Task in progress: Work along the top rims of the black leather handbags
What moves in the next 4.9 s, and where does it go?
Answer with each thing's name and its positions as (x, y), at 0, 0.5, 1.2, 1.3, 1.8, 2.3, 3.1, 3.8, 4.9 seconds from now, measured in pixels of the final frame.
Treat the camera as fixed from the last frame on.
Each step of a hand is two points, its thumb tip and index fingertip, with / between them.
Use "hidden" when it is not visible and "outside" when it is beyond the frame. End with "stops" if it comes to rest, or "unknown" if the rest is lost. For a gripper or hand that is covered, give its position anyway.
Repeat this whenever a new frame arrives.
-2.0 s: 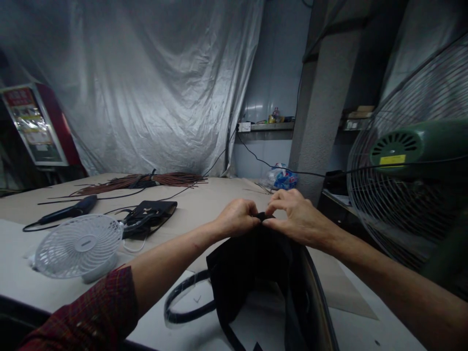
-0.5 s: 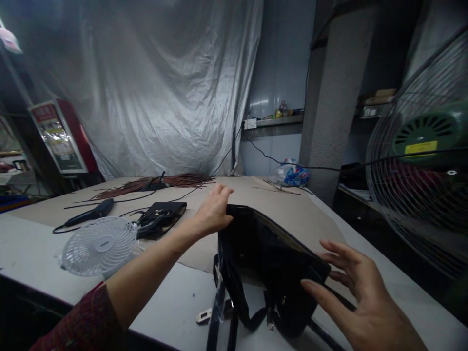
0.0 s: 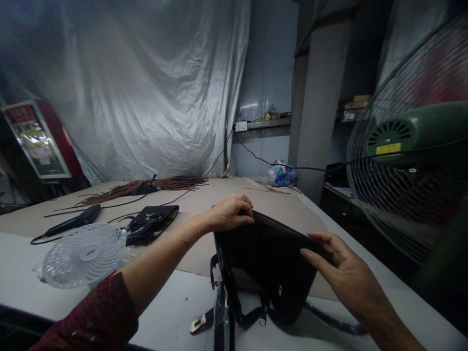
black leather handbag: (263, 265) (259, 259) (258, 255) (257, 255) (256, 253) (253, 253) (263, 261) (266, 262) (268, 263)
left hand: (254, 222)/(253, 221) (244, 215)/(242, 218) (244, 215)/(243, 216) (244, 214)/(242, 216) (242, 213)/(242, 216) (241, 213)/(241, 215) (239, 222)/(236, 206) (234, 215)/(237, 211) (240, 210)/(238, 210)
right hand: (303, 248)/(306, 236) (297, 230)/(295, 224) (284, 225)/(288, 224) (283, 224)/(288, 225) (283, 223)/(287, 223) (269, 216)/(269, 220) (266, 218)/(269, 222) (284, 223)/(287, 229) (285, 220)/(284, 223)

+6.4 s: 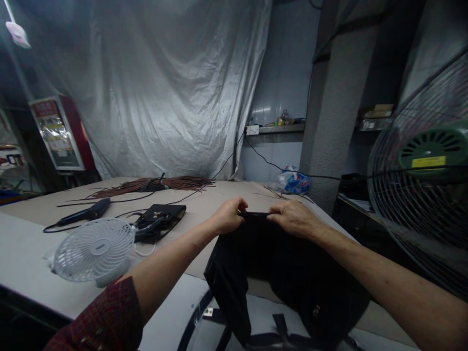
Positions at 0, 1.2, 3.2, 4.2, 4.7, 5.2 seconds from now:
black leather handbag: (282, 273) (282, 276) (283, 287) (287, 312) (281, 306) (281, 305)
left hand: (243, 221)/(248, 209) (253, 219)/(254, 218) (250, 240)/(253, 223) (248, 317)/(248, 266) (224, 263)/(219, 231) (228, 249)/(232, 242)
right hand: (269, 216)/(271, 221) (258, 218)/(260, 222) (338, 256)/(333, 257) (290, 259)/(269, 249) (279, 259)/(272, 252) (268, 247)/(270, 251)

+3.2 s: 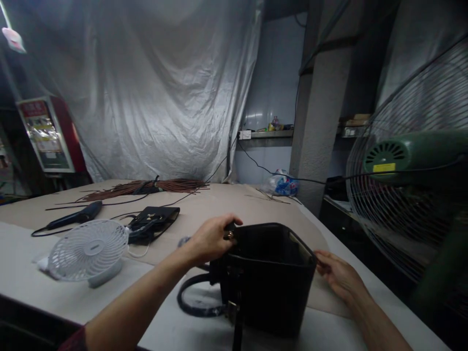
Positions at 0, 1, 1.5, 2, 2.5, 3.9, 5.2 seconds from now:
black leather handbag: (265, 278) (261, 293) (259, 291) (259, 291) (259, 292) (260, 292) (250, 280)
left hand: (234, 236)/(238, 222) (229, 299)/(232, 258) (212, 257)/(208, 229) (216, 245)/(220, 239) (219, 244)/(221, 240) (238, 240)/(237, 239) (234, 236)/(240, 236)
right hand: (314, 249)/(310, 251) (267, 250)/(249, 242) (259, 252)/(254, 246) (250, 241)/(252, 246) (253, 233)/(260, 241) (255, 233)/(260, 238) (274, 226)/(279, 229)

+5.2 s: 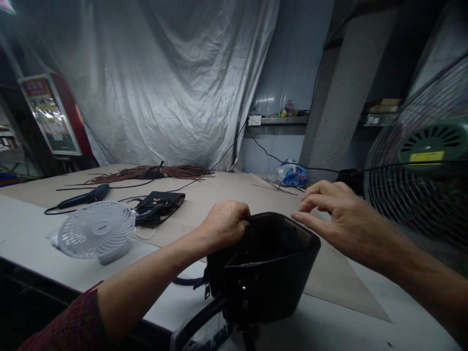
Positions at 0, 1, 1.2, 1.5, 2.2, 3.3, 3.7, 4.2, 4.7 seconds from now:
black leather handbag: (262, 269) (258, 271) (258, 271) (260, 268) (258, 269) (249, 265) (232, 256) (263, 258) (262, 268)
left hand: (245, 224)/(251, 224) (244, 230)/(247, 229) (242, 228)/(245, 228) (245, 228)/(246, 229) (247, 229)/(255, 226) (254, 212)/(253, 211) (224, 214)/(222, 204) (230, 227)/(258, 205) (254, 223)/(263, 215)
right hand: (292, 215)/(298, 219) (293, 233)/(299, 241) (307, 230)/(312, 239) (292, 225)/(303, 225) (273, 215)/(277, 221) (293, 211)/(293, 202) (294, 253)/(297, 228) (295, 252)/(293, 233) (297, 252)/(285, 229)

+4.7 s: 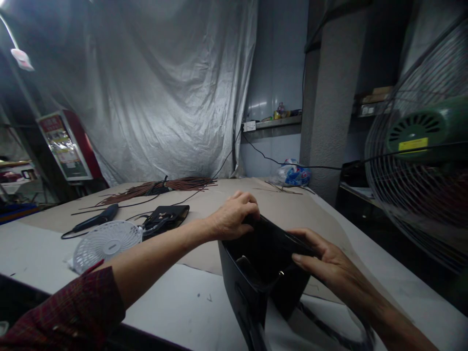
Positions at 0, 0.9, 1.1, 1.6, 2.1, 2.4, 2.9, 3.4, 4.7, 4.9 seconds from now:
left hand: (251, 228)/(259, 220) (251, 225)/(248, 223) (251, 226)/(248, 222) (248, 224)/(248, 218) (245, 219)/(243, 218) (245, 216)/(243, 218) (245, 216)/(243, 217) (245, 216)/(243, 217) (235, 227)/(232, 214) (234, 219)/(230, 216)
right hand: (294, 254)/(283, 232) (289, 239)/(280, 229) (289, 231)/(282, 226) (287, 229)/(280, 224) (287, 228)/(280, 225) (285, 227)/(281, 227) (283, 226)/(283, 230) (275, 222)/(272, 226) (257, 216)/(259, 222) (257, 216)/(260, 223)

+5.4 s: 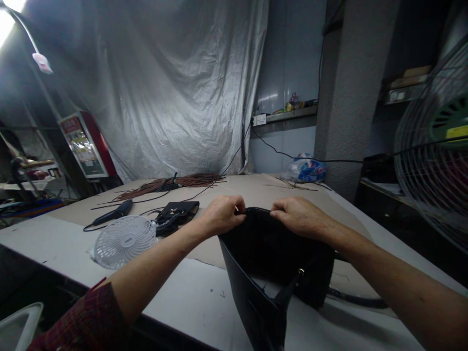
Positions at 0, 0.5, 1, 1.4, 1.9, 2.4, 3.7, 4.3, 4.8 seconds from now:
right hand: (272, 213)/(274, 220) (272, 214)/(274, 220) (274, 212)/(274, 219) (272, 213)/(274, 220) (265, 217)/(264, 216) (262, 213)/(268, 220) stops

